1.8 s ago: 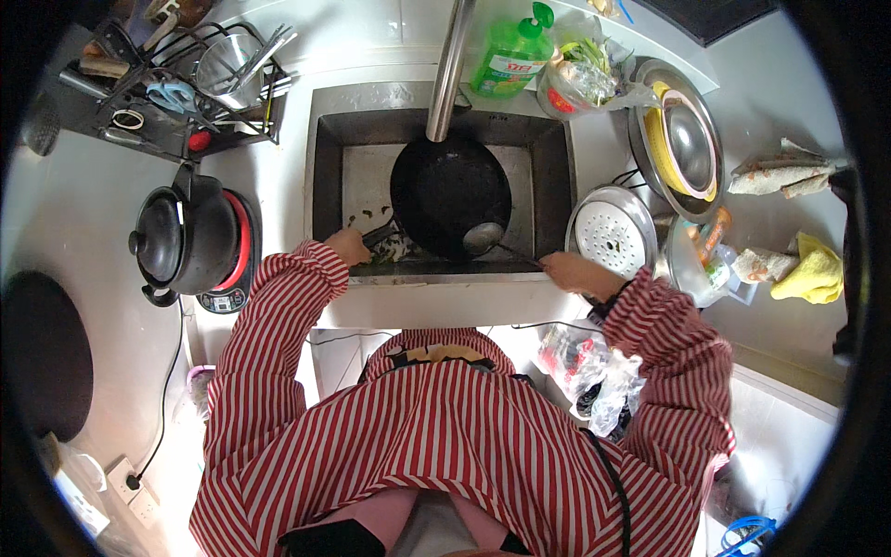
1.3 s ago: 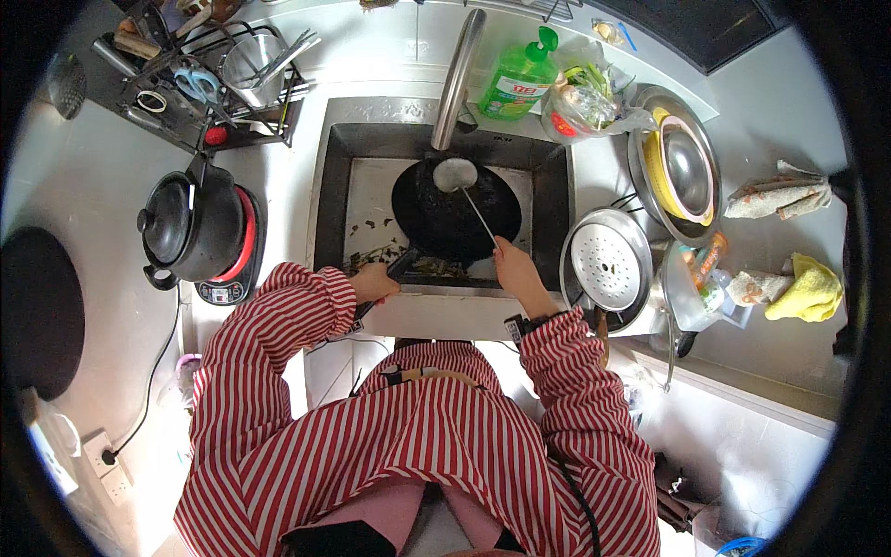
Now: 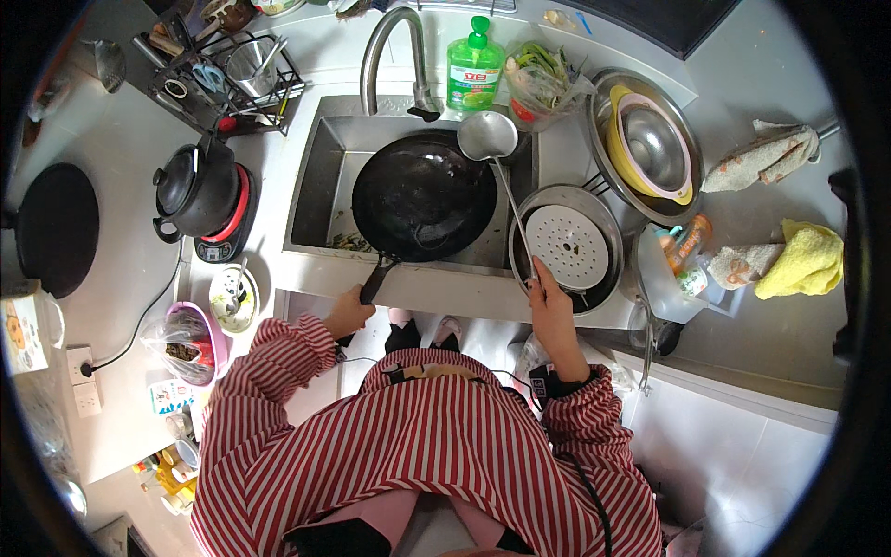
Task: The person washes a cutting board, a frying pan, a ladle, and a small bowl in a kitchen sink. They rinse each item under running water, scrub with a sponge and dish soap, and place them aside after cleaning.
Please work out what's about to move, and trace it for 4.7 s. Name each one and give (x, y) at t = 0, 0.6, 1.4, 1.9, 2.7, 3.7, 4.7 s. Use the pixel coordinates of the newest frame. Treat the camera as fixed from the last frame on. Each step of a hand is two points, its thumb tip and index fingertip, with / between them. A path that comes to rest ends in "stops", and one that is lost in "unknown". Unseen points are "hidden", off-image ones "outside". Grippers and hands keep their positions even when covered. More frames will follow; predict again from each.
black wok: (425, 196) (437, 206) (432, 181) (414, 189) (377, 182) (360, 191) (353, 177)
steel ladle: (504, 181) (511, 167) (523, 167) (510, 186) (492, 195) stops
left hand: (372, 306)/(365, 301) (390, 296)/(382, 294) (390, 252)/(387, 258) (354, 255)/(344, 255) (312, 259)/(308, 254) (298, 266)/(292, 254) (279, 233)/(277, 225)
right hand: (533, 284)/(538, 262) (537, 277)/(542, 254) (559, 261)/(552, 219) (506, 267)/(519, 238) (417, 141)/(424, 118) (387, 177)/(381, 178) (428, 203)/(424, 203)

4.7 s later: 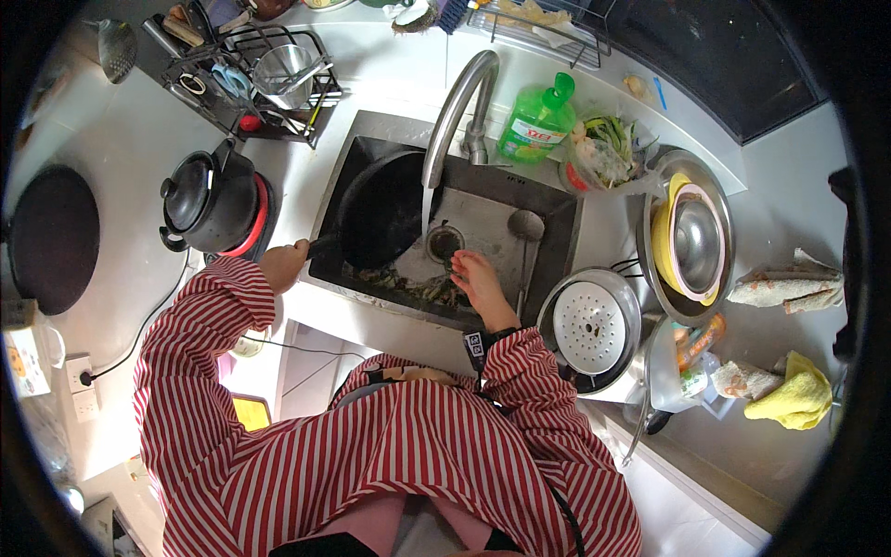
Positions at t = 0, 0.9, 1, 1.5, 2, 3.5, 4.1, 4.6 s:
black wok: (383, 212) (363, 216) (350, 212) (315, 228) (341, 214) (385, 225) (377, 212) (377, 212)
panda-print dish: (241, 325) (241, 325) (241, 325) (241, 325) (241, 325) (254, 320) (258, 286) (400, 230)
white bowl: hidden hidden hidden hidden hidden (269, 330) (270, 298) (412, 245)
small metal spoon: (250, 312) (250, 312) (250, 312) (250, 312) (250, 312) (250, 312) (279, 276) (427, 225)
left hand: (297, 261)/(295, 253) (311, 303)/(292, 270) (325, 286)/(303, 254) (344, 227)/(331, 219) (311, 270)/(297, 256) (261, 342)/(263, 344) (258, 322)/(247, 303) (384, 255)/(380, 238)
right hand: (460, 256)/(455, 254) (334, 240)/(328, 248) (339, 238)/(328, 246) (418, 223)/(410, 230) (338, 231)/(331, 241) (354, 270)/(363, 291) (326, 268)/(333, 251) (467, 226)/(462, 219)

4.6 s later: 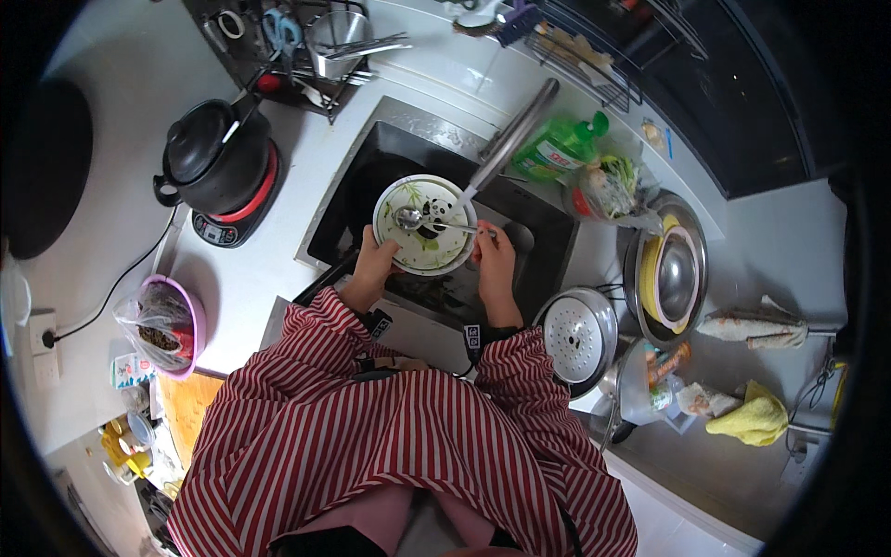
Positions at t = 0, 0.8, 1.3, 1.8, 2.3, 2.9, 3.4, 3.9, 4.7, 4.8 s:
panda-print dish: (425, 223) (456, 235) (461, 234) (445, 224) (452, 237) (455, 232) (480, 231) (527, 237) (525, 276) (508, 281)
white bowl: (425, 240) (458, 250) (461, 250) (443, 239) (450, 250) (451, 245) (456, 253) (457, 256) (481, 273) (476, 282)
small metal spoon: (440, 223) (487, 225) (488, 233) (493, 248) (485, 240) (524, 249) (558, 257) (595, 289) (536, 287) (521, 286)
left hand: (397, 245)/(392, 228) (420, 224)/(429, 229) (422, 209)/(436, 218) (409, 208)/(412, 211) (413, 221)/(420, 228) (416, 210)/(422, 212) (421, 218)/(432, 222) (431, 234)/(430, 228) (459, 247)/(462, 249) (460, 263)/(462, 262)
right hand: (482, 230)/(476, 223) (509, 232)/(502, 228) (506, 235)/(497, 234) (512, 249)/(509, 247) (520, 244)/(513, 240) (478, 228)/(482, 227) (501, 225)/(508, 217) (538, 242)/(544, 234) (547, 271)/(550, 267) (532, 274)/(532, 274)

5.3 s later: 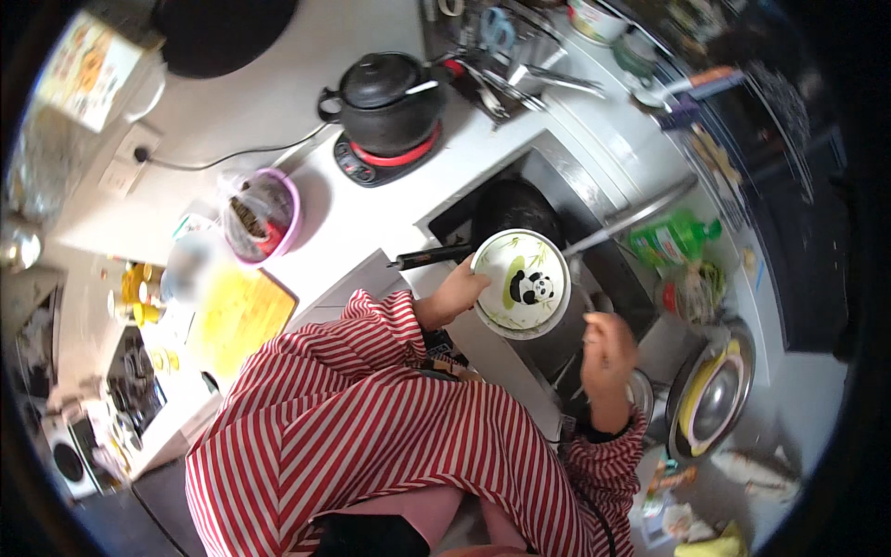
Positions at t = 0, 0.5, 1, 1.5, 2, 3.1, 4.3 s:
black wok: (512, 213) (512, 213) (512, 213) (512, 213) (512, 213) (533, 243) (562, 300)
panda-print dish: (521, 281) (377, 226) (345, 221) (352, 208) stops
white bowl: (521, 298) (380, 239) (346, 230) (347, 220) stops
small metal spoon: (585, 298) (398, 245) (356, 224) (359, 213) stops
left hand: (492, 279)/(492, 262) (348, 240)/(355, 234) (326, 238)/(329, 235) (486, 248)/(487, 250) (545, 245)/(534, 256) (459, 289)/(455, 283) (504, 352)/(502, 358)
right hand: (587, 329)/(589, 319) (524, 259)/(521, 251) (562, 245)/(560, 241) (582, 273)/(579, 268) (572, 302)/(569, 299) (485, 270)/(470, 274) (513, 350)/(504, 352)

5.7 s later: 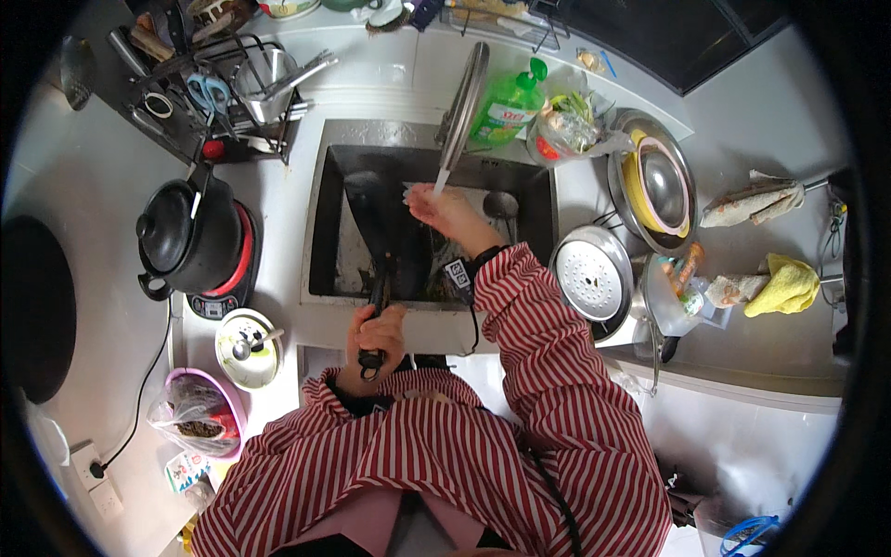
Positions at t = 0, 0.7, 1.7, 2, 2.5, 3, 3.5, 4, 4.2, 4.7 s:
black wok: (384, 230) (378, 225) (387, 220) (390, 215) (376, 222) (375, 239) (371, 227) (420, 227) stops
left hand: (369, 308)/(376, 318) (374, 302)/(380, 312) (376, 308)/(382, 315) (373, 308)/(379, 314) (381, 310)/(372, 323) (392, 343)/(390, 340) (337, 328)/(328, 318) (332, 288)/(328, 274) (314, 273)/(314, 257) (326, 263)/(323, 247)
right hand: (422, 191)/(415, 191) (415, 195)/(408, 199) (397, 181)/(398, 185) (395, 180)/(399, 183) (403, 175)/(408, 176) (408, 174)/(408, 176) (410, 183)/(405, 187) (466, 236)/(463, 230) (477, 263)/(487, 246) (559, 81)/(554, 69)

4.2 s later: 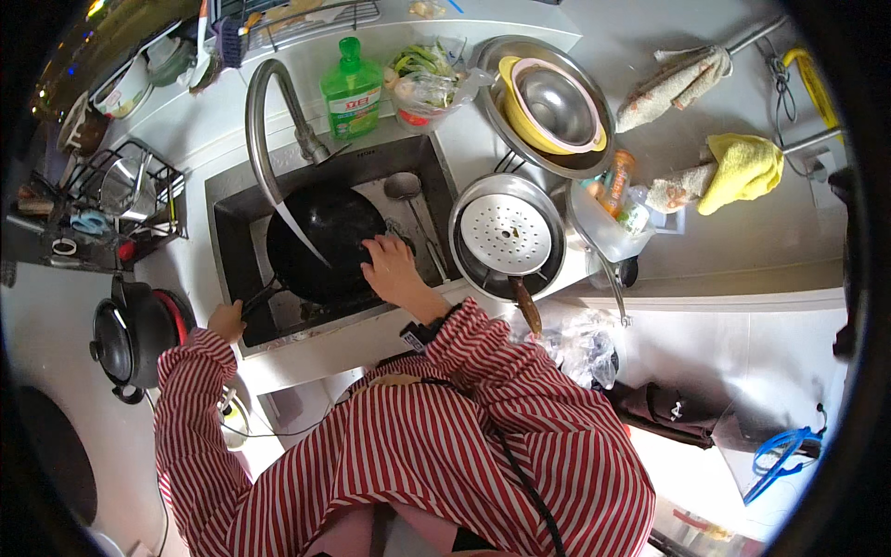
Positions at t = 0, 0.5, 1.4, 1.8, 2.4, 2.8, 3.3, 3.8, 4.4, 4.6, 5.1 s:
tan dishcloth: (299, 14) (299, 14) outside (339, 247) (339, 247) (339, 247) (339, 247) (339, 247) (339, 247) (339, 247) (334, 254)
metal chopsticks: hidden hidden hidden hidden hidden hidden hidden (526, 284) (404, 280) (363, 280) (313, 308)
left hand: (242, 325)/(237, 309) (247, 312)/(240, 299) (261, 404)/(256, 399) (279, 360)/(275, 353) (376, 322)/(376, 312) (485, 253)/(485, 258) (481, 252)/(479, 260) (483, 267)/(483, 276) (410, 309)/(408, 299) (376, 298)/(376, 293) (322, 325)/(325, 325)
right hand: (367, 263)/(372, 242) (342, 58)/(340, 46) outside (394, 252)/(394, 229) (512, 284)/(528, 276) (540, 273)/(541, 272) (534, 279)/(536, 277) (563, 300)/(566, 300) (502, 309)/(507, 307) (389, 308)/(402, 303) (346, 253)/(329, 237)

